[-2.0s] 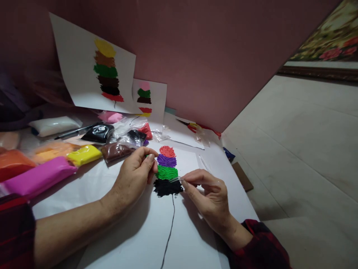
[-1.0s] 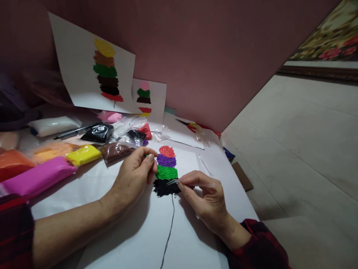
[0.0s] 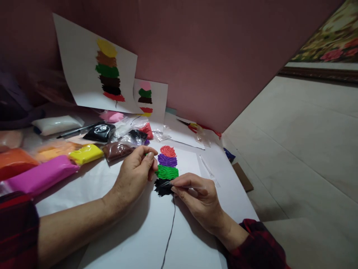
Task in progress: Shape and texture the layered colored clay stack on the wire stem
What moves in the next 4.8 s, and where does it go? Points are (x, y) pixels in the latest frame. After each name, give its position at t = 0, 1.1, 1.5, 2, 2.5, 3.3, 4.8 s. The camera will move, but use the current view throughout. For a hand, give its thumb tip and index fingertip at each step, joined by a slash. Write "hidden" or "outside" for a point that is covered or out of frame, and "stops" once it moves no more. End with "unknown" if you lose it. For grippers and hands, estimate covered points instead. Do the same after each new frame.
right hand: (176, 188)/(174, 188) (176, 186)/(173, 187) (174, 188)/(171, 188) (173, 188)/(169, 187) (174, 185)/(173, 184) (171, 186)/(168, 185) (171, 187)/(166, 187)

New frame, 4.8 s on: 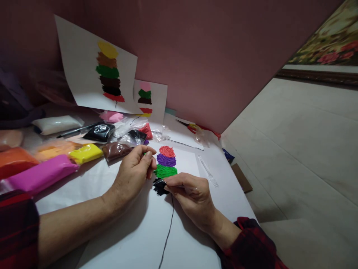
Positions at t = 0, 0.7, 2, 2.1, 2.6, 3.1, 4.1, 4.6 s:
clear plastic sculpting tool: (162, 183) (166, 179) (163, 184) (163, 184) (208, 161) (207, 163) hidden hidden
right hand: (170, 187)/(165, 186) (173, 183)/(170, 184) (169, 188)/(167, 187) (169, 188)/(166, 187) (212, 156)/(209, 156) (214, 162)/(211, 165) (218, 168)/(209, 163) (186, 180)/(181, 182)

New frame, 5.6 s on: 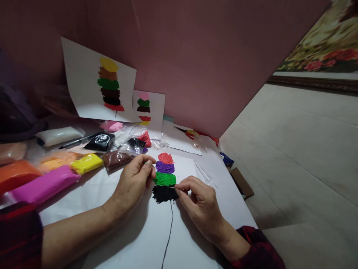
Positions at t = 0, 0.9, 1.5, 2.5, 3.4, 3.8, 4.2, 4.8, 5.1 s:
wooden toothpick: (173, 187) (173, 190) (174, 193) (176, 197) (183, 187) (205, 169) hidden hidden hidden
right hand: (180, 190)/(175, 193) (180, 193)/(175, 196) (181, 194)/(176, 198) (183, 198)/(179, 204) (190, 189)/(187, 192) (211, 170)/(206, 170) (213, 170)/(207, 168) (195, 173)/(199, 181) (202, 169)/(204, 179)

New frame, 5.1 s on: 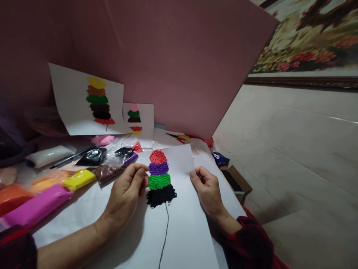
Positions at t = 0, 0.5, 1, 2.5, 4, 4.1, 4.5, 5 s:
white paper sheet with layered clay design: (159, 213) (160, 214) (159, 214) (165, 212) (150, 212) stops
small clear plastic bag: (189, 145) (189, 145) (189, 145) (189, 145) (192, 147) (190, 148) (174, 153) (157, 189)
left hand: (147, 169)/(149, 171) (150, 168)/(148, 174) (151, 169)/(150, 168) (133, 152)/(131, 158) (143, 167)/(147, 172) (143, 167)/(147, 171) (137, 163)/(144, 160) (152, 179)/(162, 180)
right hand: (191, 172)/(194, 180) (192, 173)/(194, 182) (192, 173)/(193, 182) (198, 170)/(198, 162) (193, 143)/(195, 141) unknown

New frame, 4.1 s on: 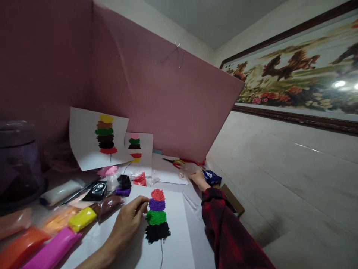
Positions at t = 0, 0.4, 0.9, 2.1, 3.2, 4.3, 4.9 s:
small clear plastic bag: (186, 174) (173, 185) (163, 225) (164, 210) (169, 204) (163, 212) (163, 219)
small green clay lump: hidden hidden hidden (157, 216) (162, 211) (155, 215) hidden
left hand: (148, 201)/(150, 204) (147, 200)/(151, 197) (160, 217)/(168, 217) (162, 216)/(160, 201) (167, 213)/(163, 223) (155, 207)/(162, 212) (163, 219)/(167, 218)

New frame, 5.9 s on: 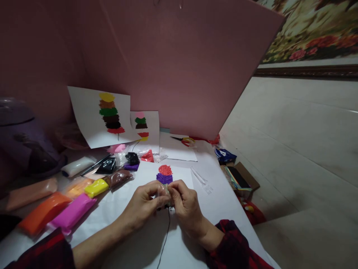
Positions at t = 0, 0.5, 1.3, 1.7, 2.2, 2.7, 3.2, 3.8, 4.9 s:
small clear plastic bag: (166, 192) (167, 188) (191, 165) (188, 162) (188, 163) stops
small green clay lump: hidden (156, 182) hidden hidden hidden (163, 191) (161, 187) (163, 192) (166, 194)
left hand: (171, 195)/(164, 203) (159, 178)/(153, 181) (162, 180)/(160, 183) (164, 184)/(161, 190) (164, 185)/(161, 184) (165, 187)/(161, 188) (163, 185)/(161, 186) (164, 187)/(162, 192) (167, 194)/(165, 198)
right hand: (170, 188)/(168, 193) (176, 181)/(173, 185) (196, 163)/(195, 158) (182, 167)/(181, 169) (184, 164)/(182, 166) (166, 189)/(162, 193) (165, 190)/(163, 195) (167, 189)/(165, 191) (169, 193)/(167, 201)

